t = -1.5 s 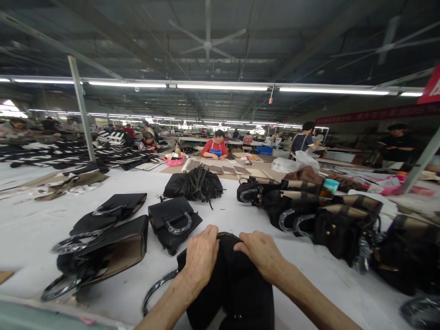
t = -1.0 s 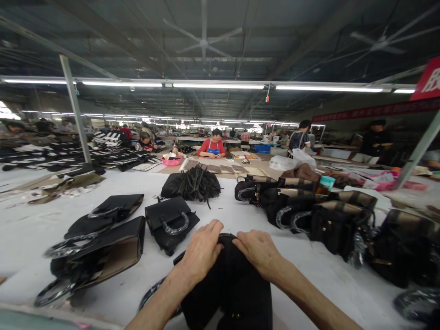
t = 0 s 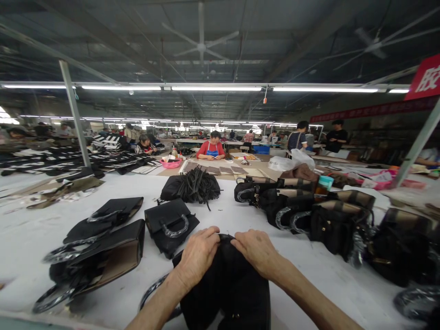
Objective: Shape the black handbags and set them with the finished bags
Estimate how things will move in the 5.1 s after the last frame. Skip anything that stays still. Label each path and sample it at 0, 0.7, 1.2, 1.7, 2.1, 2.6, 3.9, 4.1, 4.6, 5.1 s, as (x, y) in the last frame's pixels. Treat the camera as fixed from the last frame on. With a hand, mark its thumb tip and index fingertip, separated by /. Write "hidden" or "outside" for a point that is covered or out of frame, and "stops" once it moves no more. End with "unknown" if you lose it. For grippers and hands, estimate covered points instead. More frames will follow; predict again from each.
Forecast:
left hand: (216, 243)/(219, 247) (217, 238)/(222, 236) (220, 235)/(223, 242) (207, 253)/(216, 236) (199, 264)/(203, 259) (198, 259)/(200, 262) (196, 250)/(193, 268) (196, 250)/(198, 265) (204, 251)/(198, 261) (184, 268)/(193, 253)
right hand: (234, 238)/(241, 248) (235, 238)/(241, 247) (230, 240)/(232, 240) (232, 240)/(235, 247) (229, 237)/(229, 244) (230, 237)/(235, 245) (211, 244)/(219, 250) (211, 243)/(220, 251) (214, 244)/(222, 253) (206, 251)/(215, 255)

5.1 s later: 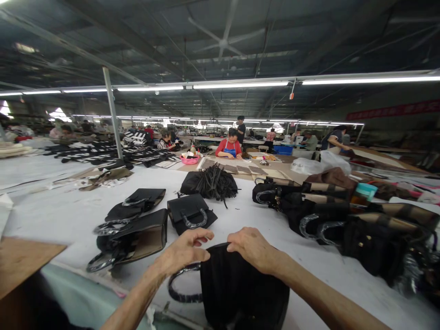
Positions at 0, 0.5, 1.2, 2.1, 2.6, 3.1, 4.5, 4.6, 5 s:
black handbag with plastic-wrapped handles: (244, 290) (242, 291) (249, 294) (249, 267) (236, 272) (226, 276) (237, 286) stops
left hand: (208, 258)/(216, 246) (215, 251)/(214, 262) (218, 257)/(213, 275) (206, 257)/(212, 242) (204, 232)/(195, 223) (194, 251)/(205, 224) (205, 256)/(222, 253) (208, 253)/(220, 253) (215, 245)/(217, 255)
right hand: (227, 246)/(236, 252) (224, 247)/(234, 253) (222, 270)/(228, 264) (278, 246)/(270, 235) unknown

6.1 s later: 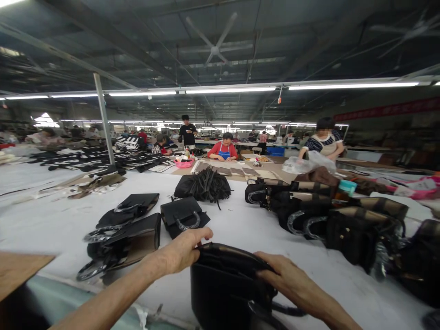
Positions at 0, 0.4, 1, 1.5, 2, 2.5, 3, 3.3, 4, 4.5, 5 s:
black handbag with plastic-wrapped handles: (230, 289) (232, 289) (235, 288) (233, 285) (233, 285) (233, 284) (235, 286) (234, 286) (232, 285) (233, 289) (253, 284)
left hand: (194, 255)/(213, 248) (200, 259)/(206, 264) (215, 252)/(209, 254) (208, 252)/(215, 242) (213, 256)/(217, 259) (217, 251)/(218, 257) (218, 248)/(218, 256) (218, 249)/(218, 258) (218, 246)/(218, 256) (210, 227)/(210, 233) (236, 272)/(219, 241)
right hand: (266, 276)/(258, 277) (264, 279)/(259, 278) (261, 272)/(259, 273) (258, 265)/(254, 270) (260, 258)/(259, 269) (259, 257)/(260, 270) (260, 257)/(265, 273) (259, 257)/(261, 267) (229, 251)/(231, 253) (219, 243)/(225, 250) (260, 240)/(267, 261)

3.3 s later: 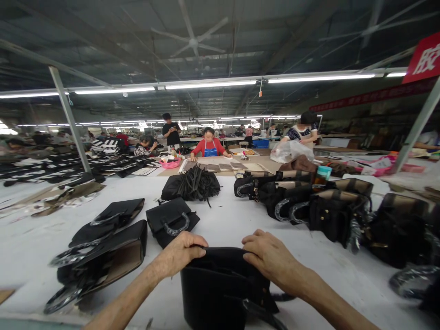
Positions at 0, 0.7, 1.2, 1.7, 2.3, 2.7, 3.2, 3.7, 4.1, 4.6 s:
black handbag with plastic-wrapped handles: (223, 290) (221, 288) (222, 291) (243, 281) (227, 272) (209, 283) (213, 279) (219, 275) (214, 275) (209, 274)
left hand: (205, 253)/(205, 262) (204, 250)/(205, 259) (194, 231)/(194, 237) (224, 274)/(206, 243) (202, 272)/(216, 256) (181, 294)/(198, 279) (198, 262)/(208, 233) (211, 242)/(216, 240) (209, 255)/(216, 257) (208, 255)/(212, 258)
right hand: (247, 254)/(249, 263) (217, 252)/(220, 253) (206, 246)/(213, 251) (247, 235)/(256, 255) (265, 240)/(272, 260) (249, 247)/(253, 260) (247, 246)/(243, 255) (246, 242)/(243, 252) (244, 241)/(241, 249) (242, 239)/(238, 246)

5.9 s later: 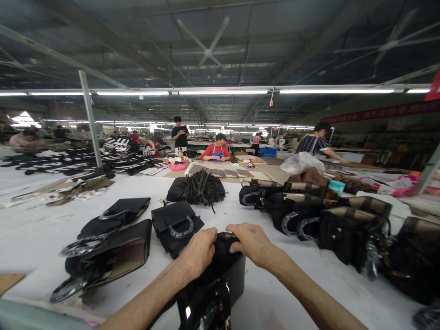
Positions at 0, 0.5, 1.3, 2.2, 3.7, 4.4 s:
black handbag with plastic-wrapped handles: (214, 282) (213, 281) (211, 281) (219, 291) stops
left hand: (207, 248)/(212, 248) (205, 249)/(208, 248) (211, 251)/(217, 251) (188, 283)/(200, 270) (204, 248)/(196, 262) (203, 246)/(192, 255)
right hand: (234, 248)/(231, 240) (234, 240)/(235, 242) (232, 235)/(229, 240) (238, 252)/(240, 255) (234, 245)/(249, 250) (232, 242)/(245, 252)

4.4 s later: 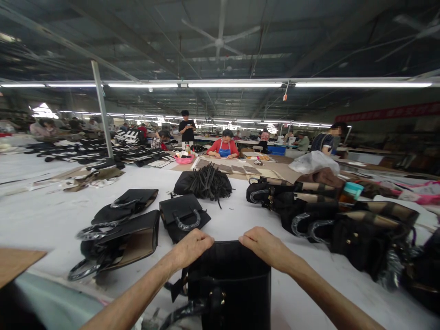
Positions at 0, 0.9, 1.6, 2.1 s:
black handbag with plastic-wrapped handles: (229, 286) (227, 289) (227, 293) (230, 304)
left hand: (213, 242)/(201, 250) (212, 240)/(198, 255) (211, 252)/(208, 262) (211, 257)/(206, 272)
right hand: (243, 240)/(256, 252) (219, 250)/(228, 256) (218, 251)/(229, 261) (243, 256)/(254, 272)

